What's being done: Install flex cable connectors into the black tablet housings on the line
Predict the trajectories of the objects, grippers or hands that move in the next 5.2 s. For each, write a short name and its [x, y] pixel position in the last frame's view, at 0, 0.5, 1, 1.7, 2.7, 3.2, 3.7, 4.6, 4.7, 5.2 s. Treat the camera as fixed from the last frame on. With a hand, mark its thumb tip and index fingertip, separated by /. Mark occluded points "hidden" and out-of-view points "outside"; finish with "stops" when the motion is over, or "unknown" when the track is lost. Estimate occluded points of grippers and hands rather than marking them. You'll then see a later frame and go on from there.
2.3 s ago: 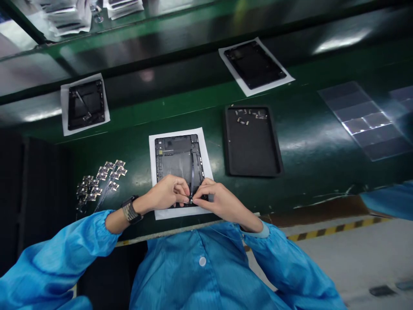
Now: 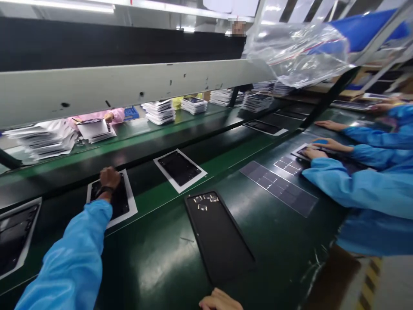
black tablet housing on white sheet: [111, 198] [95, 200] stops
black tablet housing on white sheet: [179, 168] [179, 168] [172, 206] outside stops
flex cable with metal connector: hidden hidden hidden hidden hidden hidden outside [167, 300] [169, 303] [168, 306]
left hand: [128, 172]/[125, 172] [172, 172]/[166, 171] unknown

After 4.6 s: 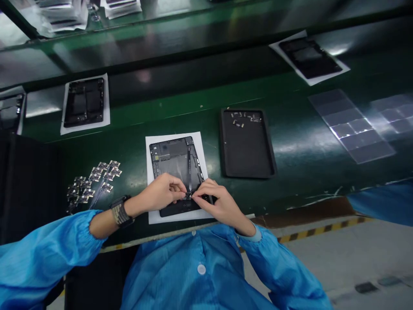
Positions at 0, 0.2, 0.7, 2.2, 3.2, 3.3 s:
flex cable with metal connector: [189, 172] [190, 174] [189, 175] [192, 178] [176, 178] [176, 178]
left hand: [186, 194]/[186, 197] [186, 195]/[187, 197] [186, 198]/[187, 200] [186, 200]/[189, 203] [171, 181]/[172, 182] [165, 156]/[167, 152]
right hand: [193, 195]/[192, 201] [192, 198]/[191, 203] [193, 200]/[193, 206] [191, 200]/[192, 205] [206, 189]/[204, 194] [208, 189]/[206, 194]

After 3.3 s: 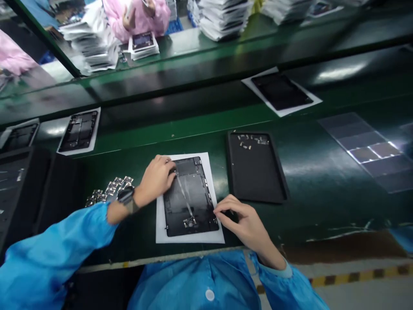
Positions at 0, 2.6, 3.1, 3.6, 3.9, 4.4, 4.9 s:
black tablet housing on white sheet: [189, 195] hidden hidden hidden [117, 122] stops
small anti-static plastic bag: hidden hidden hidden hidden [289, 188] [204, 218] [203, 226]

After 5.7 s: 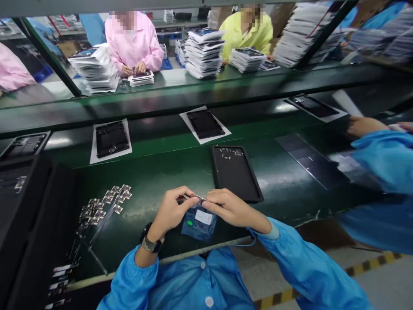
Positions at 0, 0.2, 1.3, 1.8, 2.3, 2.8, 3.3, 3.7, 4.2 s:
small anti-static plastic bag: [199, 221] [197, 214] [197, 216] [198, 211] [197, 214] [199, 211] [195, 204] [197, 203] [200, 209]
right hand: [200, 204]/[215, 214] [200, 205]/[216, 217] [194, 193]/[206, 203] [193, 190]/[204, 202] [195, 191]/[205, 199] [192, 191]/[201, 201] [194, 185]/[200, 196] [197, 186]/[201, 197] [193, 190]/[207, 200]

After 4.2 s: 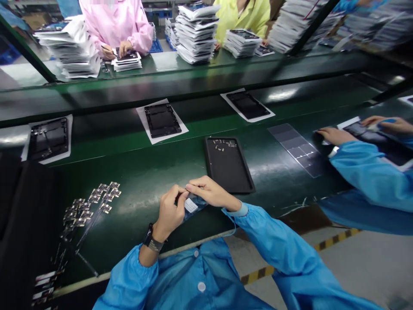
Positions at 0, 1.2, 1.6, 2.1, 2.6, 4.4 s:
small anti-static plastic bag: [192, 205] [192, 195] [227, 175] [237, 167] [242, 162] [289, 181]
left hand: [185, 191]/[188, 198] [193, 192]/[192, 192] [227, 179]/[231, 170] [236, 153]/[232, 159] [219, 178]/[221, 162] [233, 164]/[232, 165]
right hand: [185, 186]/[199, 195] [249, 151]/[233, 164] [252, 171]/[247, 184] [244, 173]/[236, 173] [246, 166]/[241, 170] [330, 182]/[312, 187]

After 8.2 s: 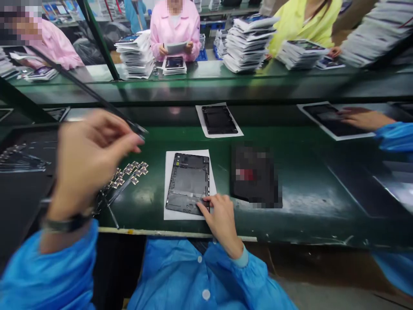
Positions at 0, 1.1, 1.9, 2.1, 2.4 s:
flex cable with metal connector: [84, 88] [191, 170] [192, 173] [191, 174] [187, 175]
left hand: [153, 150]/[147, 148] [202, 191]/[202, 194] [202, 192]/[203, 197] [198, 194]/[201, 198] [194, 197]/[195, 200]
right hand: [200, 200]/[202, 202] [212, 196]/[208, 196] [217, 219]/[213, 215] [215, 254]/[211, 236] [216, 255]/[210, 246]

